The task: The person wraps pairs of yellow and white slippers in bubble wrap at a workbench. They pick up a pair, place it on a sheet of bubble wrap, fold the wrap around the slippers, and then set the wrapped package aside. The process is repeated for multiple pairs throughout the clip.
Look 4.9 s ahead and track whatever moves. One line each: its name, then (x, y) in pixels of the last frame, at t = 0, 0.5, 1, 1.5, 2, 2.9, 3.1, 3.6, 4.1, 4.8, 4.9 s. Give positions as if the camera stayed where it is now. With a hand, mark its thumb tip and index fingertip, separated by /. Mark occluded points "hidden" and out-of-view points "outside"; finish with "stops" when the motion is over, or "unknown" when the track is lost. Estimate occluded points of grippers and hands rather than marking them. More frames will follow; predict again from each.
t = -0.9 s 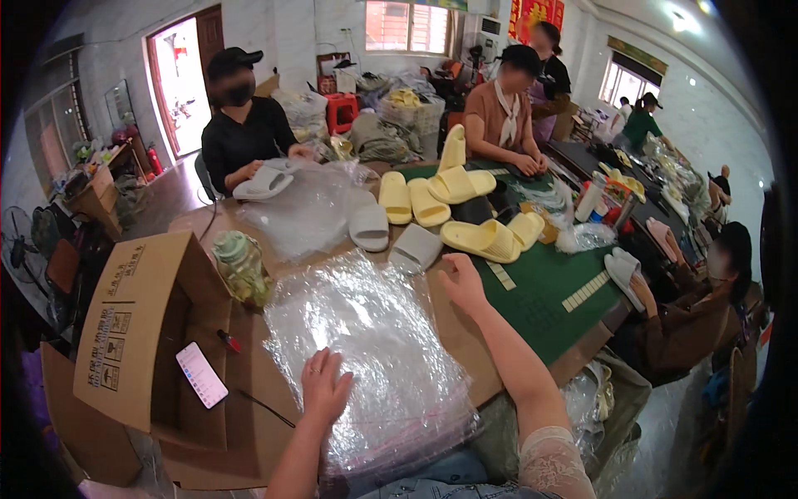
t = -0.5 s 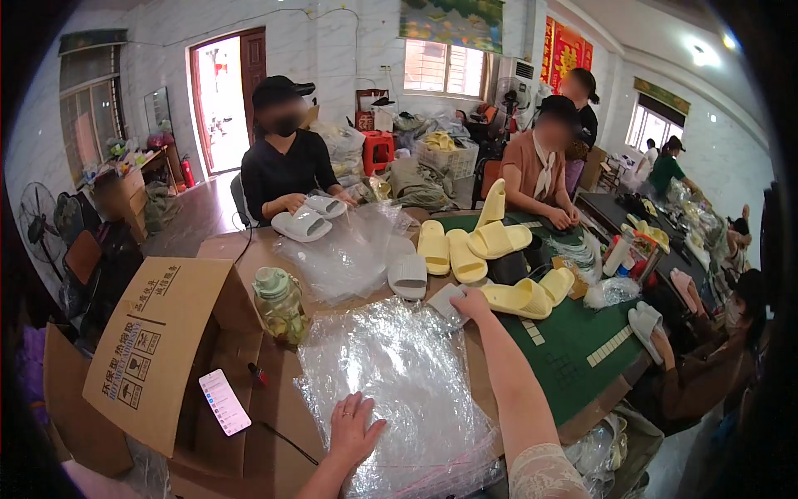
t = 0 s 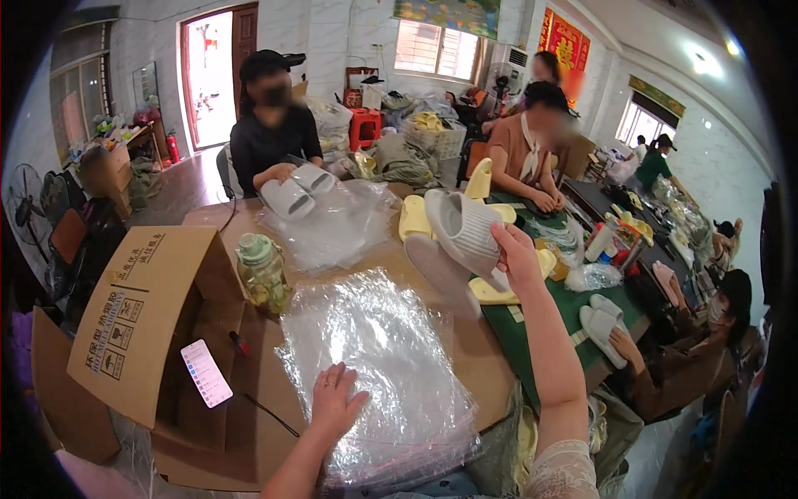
pair of light grey slippers: (456, 247) (424, 381) (414, 378) (409, 376) (424, 369) (512, 414) (503, 421) (444, 446) (391, 382) stops
left hand: (367, 395)/(354, 374) (362, 395)/(350, 370) (361, 395)/(350, 369) (362, 395)/(347, 369) (365, 397)/(347, 371) (387, 416)/(389, 397) (383, 409)/(385, 397) (399, 419)/(405, 404) (423, 448)/(435, 431) (372, 392)/(361, 359) (367, 390)/(357, 358)
right hand: (494, 226)/(487, 235) (407, 385)/(404, 377) (436, 376)/(441, 373) (412, 371)/(422, 366) (429, 362)/(437, 364) (520, 415)/(524, 401) (510, 420)/(511, 406) (438, 451)/(451, 445) (389, 390)/(400, 392) (384, 374)/(398, 371) (385, 374)/(399, 372)

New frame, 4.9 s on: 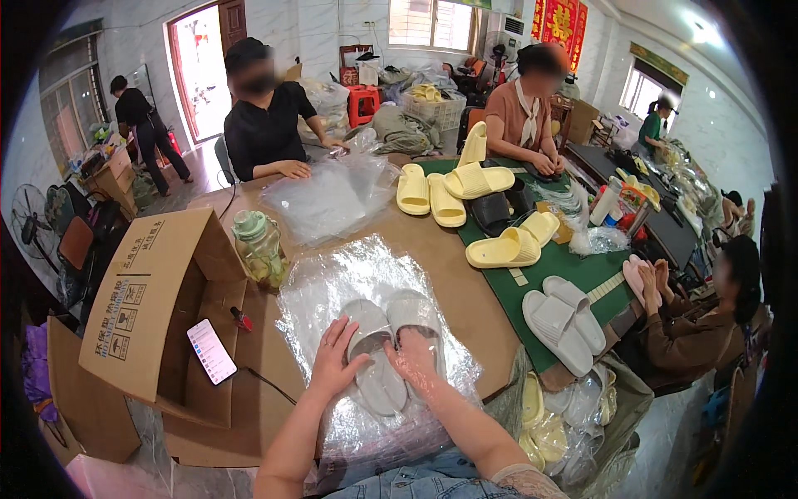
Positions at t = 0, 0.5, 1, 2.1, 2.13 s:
left hand: (367, 359)/(356, 327) (365, 359)/(354, 327) (350, 352)/(355, 332) stops
right hand: (386, 342)/(401, 341) (386, 345)/(399, 339) (396, 401)/(394, 374) (382, 344)/(397, 342) (382, 344)/(396, 343)

